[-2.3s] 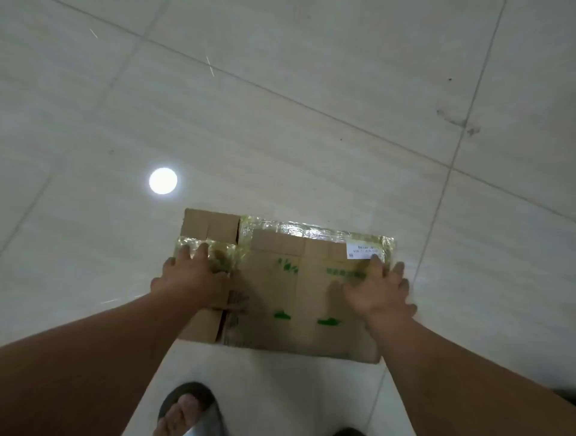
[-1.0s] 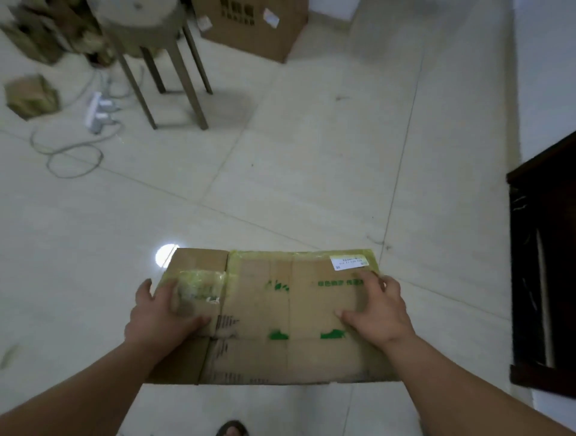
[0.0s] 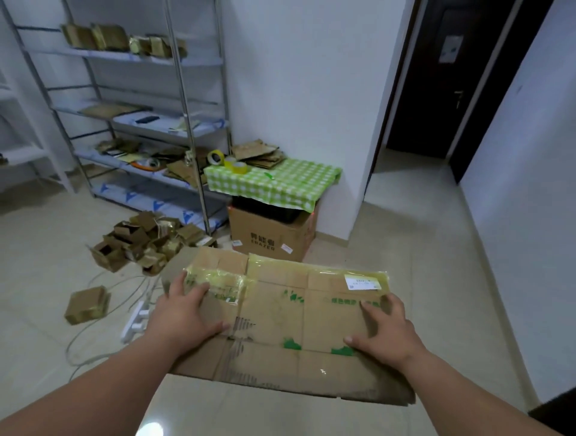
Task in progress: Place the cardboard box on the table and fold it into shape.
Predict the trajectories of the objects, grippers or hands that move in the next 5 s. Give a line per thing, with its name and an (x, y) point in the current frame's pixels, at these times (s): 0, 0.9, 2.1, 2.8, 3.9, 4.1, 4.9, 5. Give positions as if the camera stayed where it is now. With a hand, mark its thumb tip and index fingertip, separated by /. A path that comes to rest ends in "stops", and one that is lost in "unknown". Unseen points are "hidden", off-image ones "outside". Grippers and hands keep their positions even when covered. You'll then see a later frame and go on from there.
brown cardboard box with green print: (288, 325) (277, 180) (280, 142) (283, 142) (294, 137) stops
left hand: (232, 320)/(208, 279) (249, 180)/(237, 166) (262, 141)/(256, 131) (265, 130)/(266, 133) (280, 125)/(282, 134) (282, 125)/(281, 135) (286, 134)/(284, 139) (287, 131)/(285, 138)
right hand: (345, 338)/(363, 300) (306, 193)/(321, 184) (298, 153)/(312, 150) (309, 149)/(322, 152) (324, 146)/(320, 151) (322, 142)/(320, 146) (320, 143)/(318, 143) (320, 140)/(317, 140)

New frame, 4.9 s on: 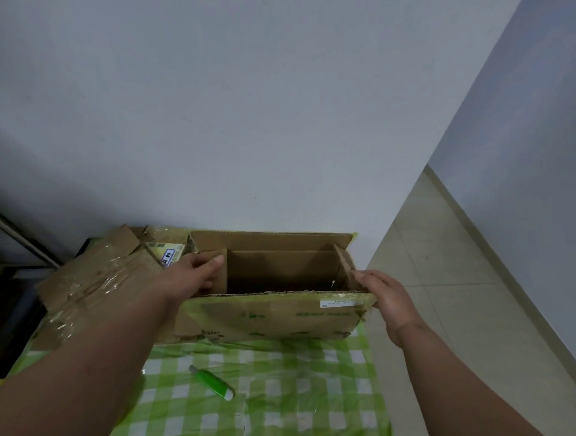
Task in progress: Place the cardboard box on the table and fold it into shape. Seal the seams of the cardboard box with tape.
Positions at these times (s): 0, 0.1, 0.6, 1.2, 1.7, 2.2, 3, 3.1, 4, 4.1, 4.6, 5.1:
yellowish clear tape roll: (112, 402) (112, 402) (112, 402) (112, 402) (112, 402) (112, 402) (112, 402) (112, 402) (112, 402) (112, 402) (97, 403) (111, 388)
left hand: (222, 258)/(216, 262) (227, 260)/(221, 268) (225, 302)/(223, 288) (208, 289)/(192, 237) (205, 293)/(202, 241) (242, 294)/(217, 263) (233, 297)/(224, 260) (227, 293)/(218, 253) (42, 398)/(48, 368) (30, 420)/(38, 391) outside/(53, 415) (49, 419)/(47, 370)
right hand: (355, 276)/(349, 276) (355, 270)/(350, 276) (342, 293)/(339, 273) (341, 286)/(360, 229) (341, 281)/(334, 237) (323, 280)/(326, 264) (296, 286)/(307, 263) (295, 286)/(303, 257) (152, 365)/(149, 356) (134, 387)/(128, 375) (111, 418)/(97, 416) (130, 397)/(114, 397)

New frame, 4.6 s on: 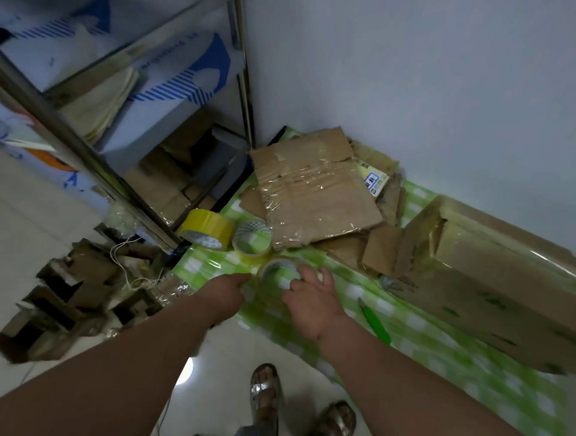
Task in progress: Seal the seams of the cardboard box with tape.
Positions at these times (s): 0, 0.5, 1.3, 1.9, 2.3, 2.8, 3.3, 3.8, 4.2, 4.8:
brown cardboard box with green print: (486, 283) (486, 283) (486, 283) (486, 283) (486, 283) (516, 289) (535, 290) (557, 289) stops
yellowish clear tape roll: (278, 280) (297, 276) (357, 215) (492, 206) (504, 245) (481, 253) (507, 269) (497, 267) (501, 262) (497, 271)
left hand: (239, 292)/(248, 270) (262, 276)/(264, 235) (400, 209)/(403, 214) (514, 172)/(525, 179) (494, 203)/(494, 210) (458, 216)/(467, 221) (442, 212)/(452, 216) (429, 207)/(441, 211) (425, 202)/(435, 206) (416, 208)/(423, 211)
right hand: (298, 304)/(282, 292) (328, 301)/(314, 291) (479, 279)/(451, 254) outside outside outside outside outside outside outside

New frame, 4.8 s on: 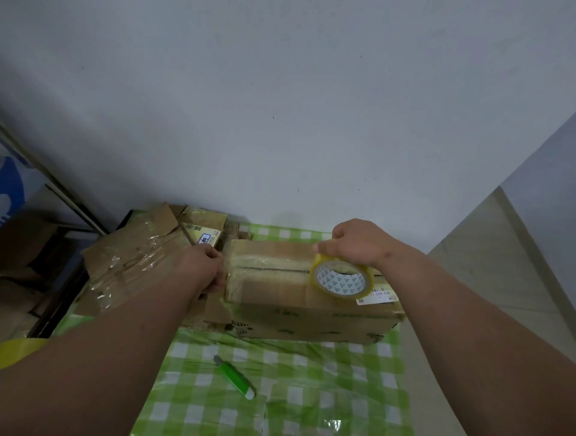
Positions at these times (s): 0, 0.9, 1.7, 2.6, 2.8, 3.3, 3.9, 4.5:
brown cardboard box with green print: (311, 291) (308, 293) (323, 295) (328, 297) (332, 294) (347, 292) (346, 290) (327, 290)
yellowish clear tape roll: (341, 273) (339, 276) (346, 274) (397, 272) (432, 272) (448, 273) (437, 288) (432, 295)
left hand: (215, 262)/(222, 262) (237, 262)/(224, 265) (302, 306)/(262, 243) (301, 314)/(269, 242) (302, 315)/(266, 243) (306, 316)/(278, 247) (310, 311)/(274, 245) (355, 298)/(326, 254)
right hand: (312, 243)/(341, 252) (305, 250)/(333, 257) (351, 259)/(350, 263) (386, 250)/(393, 257) (396, 247)/(424, 251) (421, 247)/(442, 258) (409, 263)/(424, 270) (386, 270)/(393, 265)

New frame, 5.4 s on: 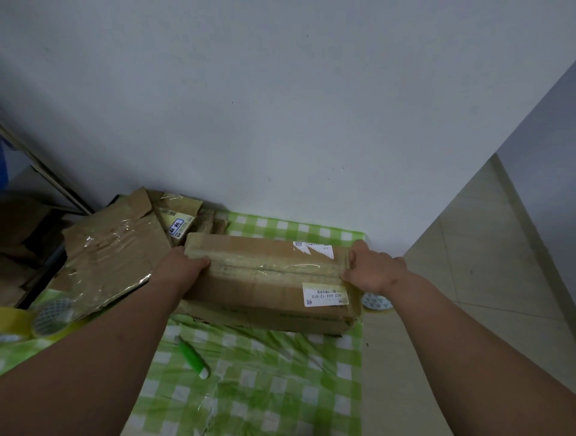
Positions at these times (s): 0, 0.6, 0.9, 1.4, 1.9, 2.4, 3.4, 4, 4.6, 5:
brown cardboard box with green print: (270, 282) (279, 283) (282, 268) (262, 273) (254, 279) (262, 267) (234, 265) (228, 260) (219, 262) (219, 262)
yellowish clear tape roll: (376, 299) (391, 319) (383, 351) (309, 370) (296, 378) (278, 359) (236, 382) (229, 370) stops
left hand: (208, 258)/(197, 255) (208, 242)/(191, 237) (261, 227)/(235, 195) (282, 291)/(270, 241) (274, 340)/(275, 277) (237, 315)/(275, 281) (225, 334)/(234, 293) (216, 329)/(222, 290) (173, 365)/(192, 340) (175, 364)/(177, 363)
right hand: (344, 270)/(354, 259) (343, 281)/(362, 266) (337, 279)/(372, 277) (298, 332)/(323, 307) (287, 342)/(312, 321) (279, 348)/(293, 339) (240, 395)/(236, 385) (234, 373)/(234, 367) (234, 375)/(233, 375) (236, 376)/(247, 345)

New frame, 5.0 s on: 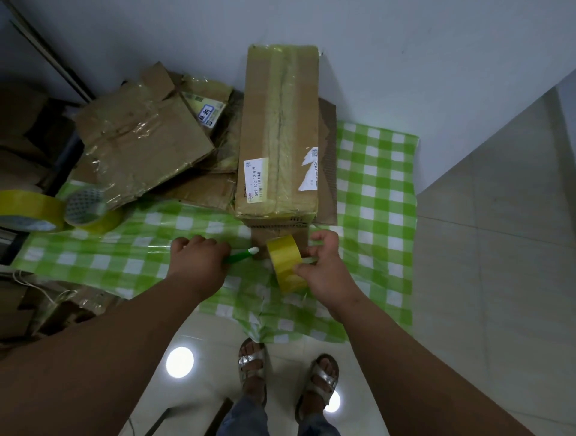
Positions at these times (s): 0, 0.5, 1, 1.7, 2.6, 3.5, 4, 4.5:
yellowish clear tape roll: (286, 263) (283, 278) (287, 265) (287, 265) (284, 273) (271, 290) (281, 296) (303, 301)
green utility knife: (238, 256) (269, 255) (304, 243) (305, 239) (281, 231) (324, 255) hidden hidden
left hand: (226, 256)/(226, 256) (256, 245)/(261, 239) (266, 244)/(254, 228) (278, 249)/(281, 237) (277, 240)/(281, 238) (273, 251)/(274, 254) (280, 252)/(283, 256) (291, 266)/(280, 221)
right hand: (296, 266)/(306, 237) (272, 269)/(269, 250) (305, 246)/(304, 250) (300, 244)/(301, 234) (283, 227)/(290, 229) (334, 269)/(327, 245) (290, 257)/(291, 258) (302, 253)/(303, 265)

